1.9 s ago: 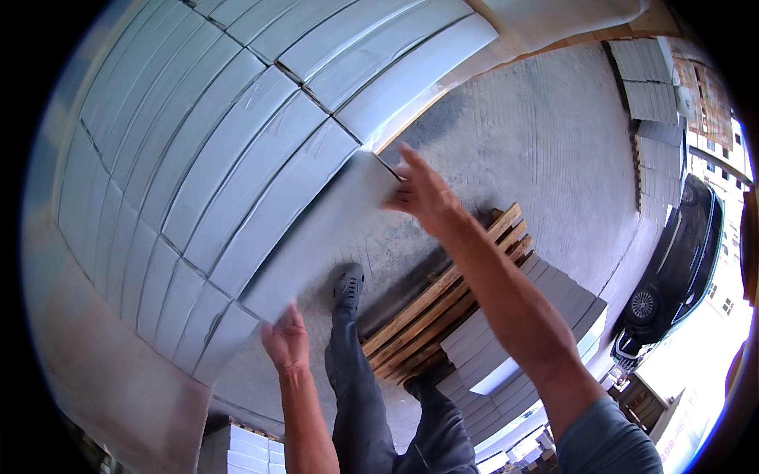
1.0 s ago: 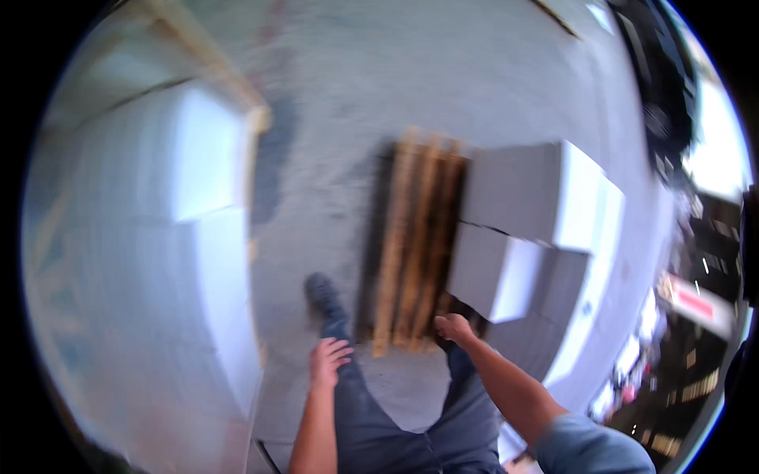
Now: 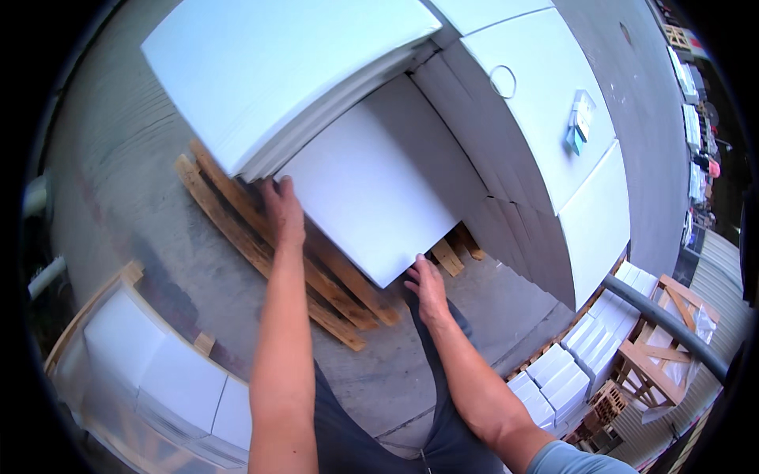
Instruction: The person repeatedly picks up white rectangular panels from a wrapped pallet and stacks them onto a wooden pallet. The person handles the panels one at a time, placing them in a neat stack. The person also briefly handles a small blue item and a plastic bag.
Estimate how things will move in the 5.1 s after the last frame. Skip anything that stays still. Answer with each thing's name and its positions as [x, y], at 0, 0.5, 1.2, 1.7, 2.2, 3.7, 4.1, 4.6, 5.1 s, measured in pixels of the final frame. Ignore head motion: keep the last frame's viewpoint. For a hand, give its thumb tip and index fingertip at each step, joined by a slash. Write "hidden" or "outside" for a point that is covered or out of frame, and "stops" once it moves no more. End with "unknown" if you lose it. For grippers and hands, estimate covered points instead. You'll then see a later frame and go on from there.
flat white rectangular box: [375, 184] [387, 210] [377, 263] [296, 398] [210, 402] [133, 316] [128, 318] [123, 339] [123, 338]
left hand: [284, 177]/[276, 172] [292, 257]/[291, 254] [325, 275]/[315, 286] [281, 409]/[300, 407] [236, 425]/[254, 417] [158, 353]/[171, 338] [166, 362]/[162, 350] [154, 369]/[153, 357] [185, 406]/[193, 398]
right hand: [421, 258]/[415, 258] [444, 248]/[433, 253] [447, 283]/[436, 284] [317, 381]/[352, 375] [181, 385]/[201, 372] [108, 303]/[110, 282] [91, 288]/[106, 283] [106, 352]/[119, 339] [123, 324]/[124, 320]

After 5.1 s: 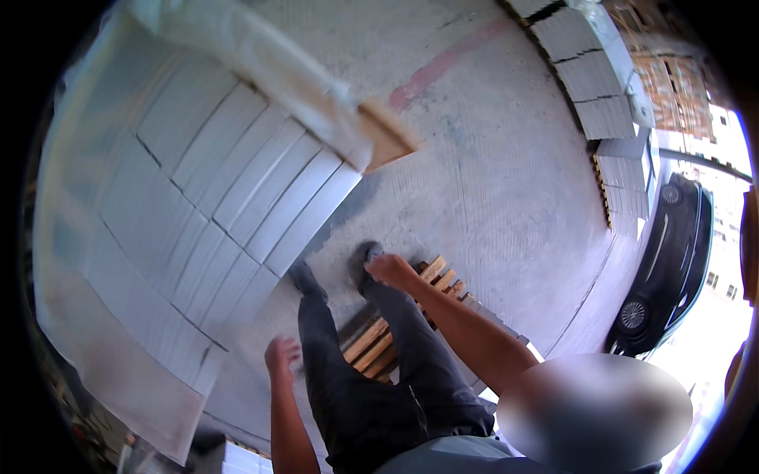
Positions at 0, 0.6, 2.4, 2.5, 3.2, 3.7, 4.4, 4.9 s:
left hand: [281, 339]/[284, 336] [249, 349]/[253, 349] [303, 345]/[295, 342] [300, 345]/[293, 342] [357, 353]/[348, 351] [313, 391]/[310, 389] [269, 349]/[270, 351] [264, 348]/[262, 346]
right hand: [372, 276]/[370, 271] [440, 369]/[437, 380] [358, 447]/[347, 444] [358, 447]/[347, 445] [386, 464]/[378, 460] [405, 459]/[397, 456] [408, 445]/[401, 443] [406, 419]/[402, 424]

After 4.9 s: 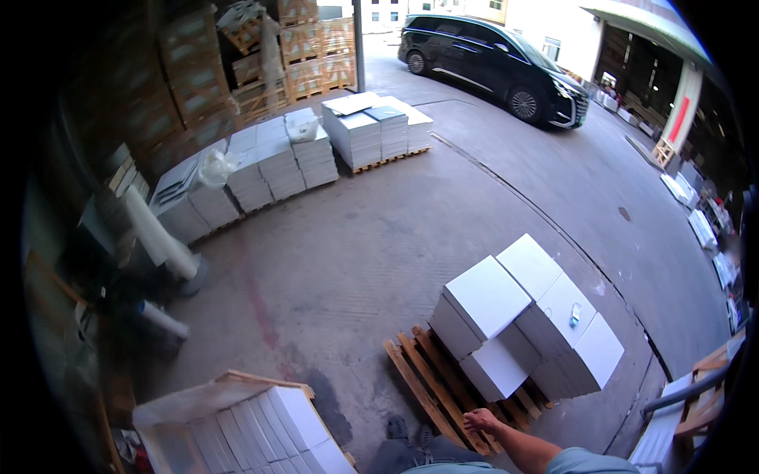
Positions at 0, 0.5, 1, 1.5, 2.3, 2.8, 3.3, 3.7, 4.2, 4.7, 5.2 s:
left hand: outside outside [236, 381]/[227, 381] [234, 356]/[226, 365] [224, 351]/[222, 365] [223, 351]/[220, 363] [220, 350]/[217, 362] [225, 351]/[221, 363] stops
right hand: [467, 414]/[470, 419] [499, 445]/[499, 450] [484, 449]/[483, 452] outside outside outside outside outside outside outside outside

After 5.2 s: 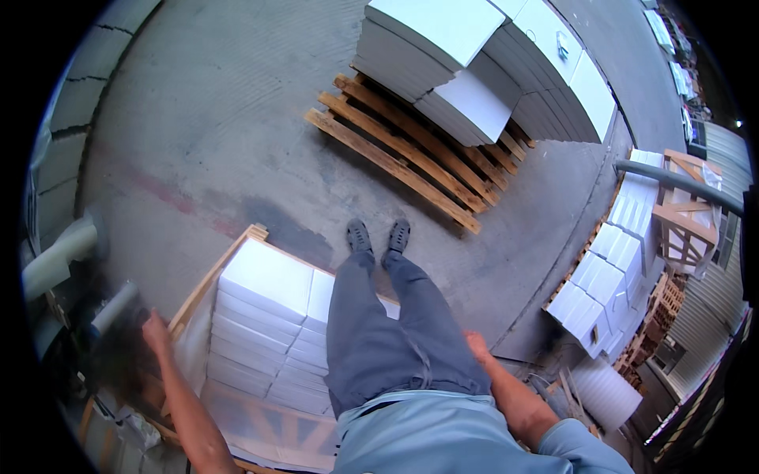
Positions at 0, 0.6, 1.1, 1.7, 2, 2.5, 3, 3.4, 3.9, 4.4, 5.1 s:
right hand: [462, 335]/[457, 335] [441, 336]/[431, 343] [432, 349]/[427, 352] [424, 339]/[415, 341] [414, 338]/[405, 338] [420, 344]/[409, 346] [429, 311]/[426, 315] [452, 287]/[451, 292] [453, 289]/[448, 295] [446, 296]/[443, 301] [445, 294]/[440, 299]

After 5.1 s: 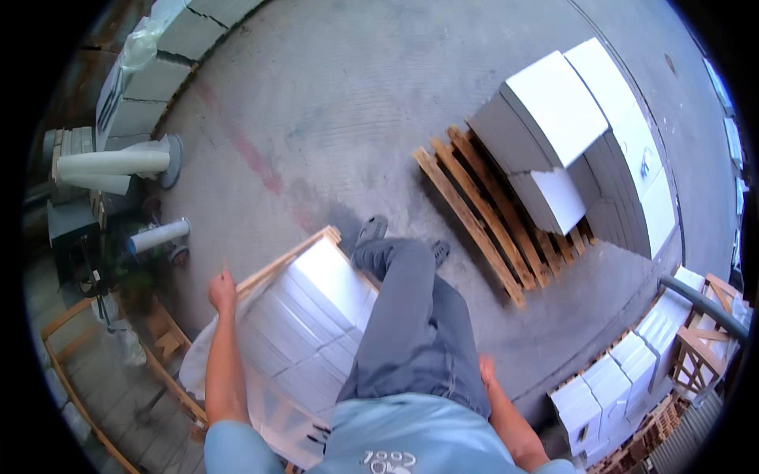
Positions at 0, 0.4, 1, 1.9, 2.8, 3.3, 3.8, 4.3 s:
left hand: [224, 266]/[230, 281] [228, 276]/[230, 289] [234, 305]/[236, 304] [467, 436]/[472, 434] [436, 452]/[441, 453] [434, 453]/[439, 454] [441, 451]/[443, 452] [441, 450]/[442, 451]
right hand: [478, 353]/[472, 356] [485, 354]/[481, 354] [528, 291]/[531, 291] [529, 289]/[533, 291] [541, 345]/[542, 341] [547, 351]/[546, 350] [542, 389]/[544, 384] [541, 404]/[539, 403]

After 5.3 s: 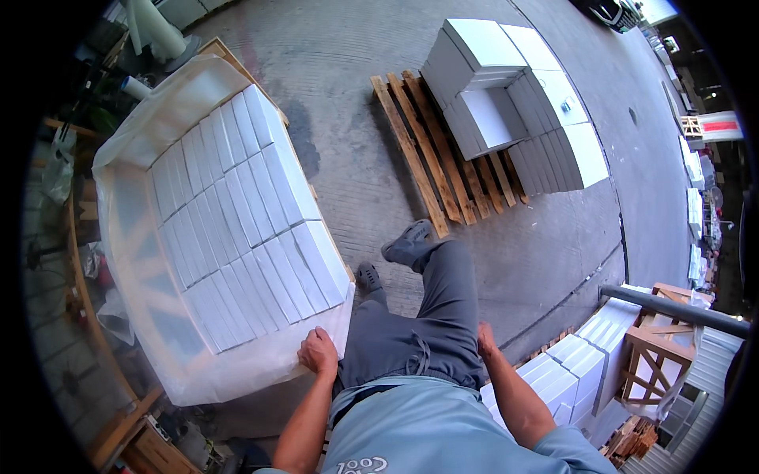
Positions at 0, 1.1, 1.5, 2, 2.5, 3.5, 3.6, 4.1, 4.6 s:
left hand: [319, 329]/[319, 337] [314, 332]/[314, 342] [321, 336]/[321, 344] [325, 344]/[324, 344] [331, 349]/[326, 347] [327, 341]/[327, 346] [328, 341]/[327, 347] [313, 230]/[318, 235] [354, 150]/[356, 161]
right hand: [472, 321]/[464, 325] [477, 270]/[475, 274] [462, 229]/[460, 234] [445, 224]/[445, 232] [444, 220]/[444, 227] [451, 233]/[453, 239] [450, 228]/[452, 233] [456, 180]/[455, 186] [450, 209]/[447, 213]

